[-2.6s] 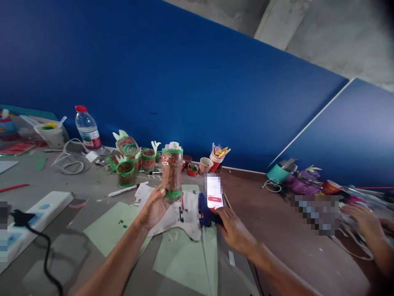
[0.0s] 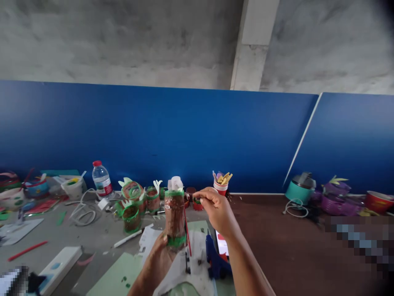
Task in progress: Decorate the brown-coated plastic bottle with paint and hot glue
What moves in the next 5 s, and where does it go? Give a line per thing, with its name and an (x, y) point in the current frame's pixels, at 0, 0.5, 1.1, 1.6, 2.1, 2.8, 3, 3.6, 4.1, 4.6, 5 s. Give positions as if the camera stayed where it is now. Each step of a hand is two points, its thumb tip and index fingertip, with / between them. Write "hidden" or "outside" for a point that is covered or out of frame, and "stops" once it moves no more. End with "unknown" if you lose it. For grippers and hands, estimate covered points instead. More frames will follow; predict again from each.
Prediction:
small thin decorative strip: (192, 198) (188, 203) (182, 206) (182, 206) (182, 206) (182, 205) (181, 205) hidden hidden (171, 208) (173, 209)
left hand: (168, 237)/(175, 229) (168, 236)/(176, 230) (167, 238)/(176, 233) (168, 239)/(178, 233) (168, 240)/(177, 234) (166, 237)/(175, 231) (167, 238)/(174, 230) (170, 238)/(178, 222) (170, 236)/(176, 221) (171, 234)/(170, 219) (172, 236)/(169, 220)
right hand: (201, 198)/(191, 197) (196, 202)/(188, 198) (187, 205)/(186, 194) (187, 205)/(187, 194) (186, 206)/(185, 195) (189, 204)/(190, 190) (187, 205)/(189, 190) (187, 204)/(189, 191) (188, 202)/(190, 190) (179, 207)/(191, 187) (181, 206)/(191, 187)

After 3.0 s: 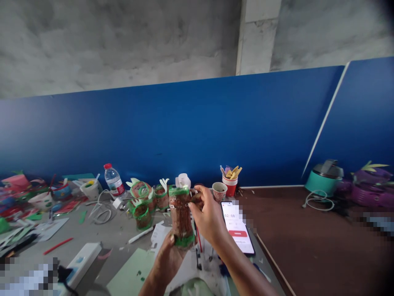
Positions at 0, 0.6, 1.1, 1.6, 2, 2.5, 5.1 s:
brown-coated plastic bottle with green rims: (181, 216) (181, 216) (181, 214) (180, 213) (181, 212) (181, 213) (195, 215)
small thin decorative strip: (186, 203) hidden hidden (177, 206) (179, 207) (180, 207) hidden
left hand: (174, 236)/(181, 227) (177, 236)/(184, 220) (177, 234)/(183, 219) (178, 231)/(178, 216) (180, 233)/(177, 217) (180, 233)/(177, 218) (200, 245)/(192, 221)
right hand: (192, 203)/(193, 188) (191, 202)/(194, 189) (192, 200)/(195, 188) (184, 205)/(196, 184) stops

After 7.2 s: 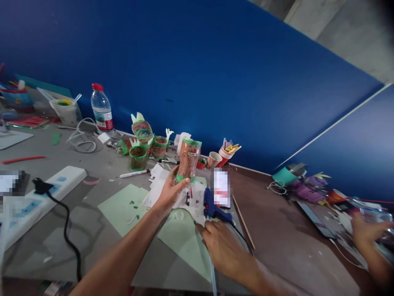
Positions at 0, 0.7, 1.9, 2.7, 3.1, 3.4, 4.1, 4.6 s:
brown-coated plastic bottle with green rims: (188, 161) (191, 162) (187, 161) (180, 159) stops
blue hot glue gun: (211, 206) (211, 206) (220, 171) (201, 182) stops
left hand: (189, 177)/(183, 164) (187, 178)/(188, 166) (183, 175)/(185, 162) (179, 174)/(174, 164) (179, 175)/(173, 165) (181, 174)/(174, 165) stops
right hand: (207, 240)/(197, 235) (228, 225)/(215, 204) (213, 177)/(205, 175) (194, 186)/(198, 190) stops

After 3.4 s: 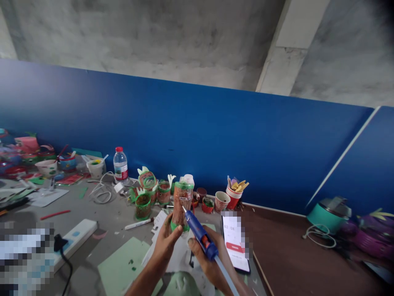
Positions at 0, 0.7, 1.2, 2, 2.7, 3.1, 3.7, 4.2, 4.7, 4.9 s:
blue hot glue gun: (200, 234) (200, 234) (201, 234) (208, 229) (220, 222) (213, 218) (197, 227) (194, 231) stops
left hand: (181, 223)/(176, 212) (182, 224)/(176, 212) (182, 224)/(177, 211) (175, 219)/(178, 206) (177, 220)/(182, 213) (180, 223)/(184, 213) (181, 225)/(180, 212) (180, 225)/(177, 213) stops
right hand: (190, 239)/(197, 247) (191, 238)/(198, 246) (191, 239)/(198, 247) (196, 243)/(199, 238) (215, 246)/(215, 227) (205, 239)/(206, 227) (197, 243)/(199, 242) (193, 248)/(197, 246) stops

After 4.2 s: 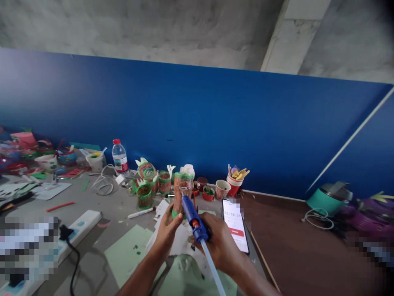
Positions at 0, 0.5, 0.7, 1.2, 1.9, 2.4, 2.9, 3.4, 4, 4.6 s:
blue hot glue gun: (194, 219) (194, 218) (194, 218) (195, 217) (194, 217) (194, 216) (195, 217) (198, 218) (218, 238) (236, 269)
right hand: (193, 235)/(197, 232) (194, 234)/(198, 233) (194, 233)/(198, 232) (194, 231)/(198, 230) (192, 230)/(198, 232) (193, 228)/(198, 231) (194, 229)/(199, 231) (197, 234)/(199, 228) (236, 252)/(220, 233) (252, 284)/(233, 260)

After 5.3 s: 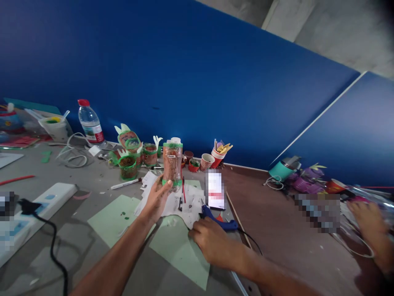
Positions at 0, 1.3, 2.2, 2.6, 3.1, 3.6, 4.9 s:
brown-coated plastic bottle with green rims: (172, 164) (173, 165) (174, 165) (174, 165) (174, 165) (176, 168) (178, 171)
small thin decorative strip: hidden hidden hidden hidden hidden (192, 173) (178, 164)
right hand: (198, 244)/(194, 244) (198, 232)/(194, 236) (199, 240)/(193, 239) (199, 241)/(193, 237) (198, 246)/(189, 237) (194, 174)/(192, 175) (184, 165)/(178, 167)

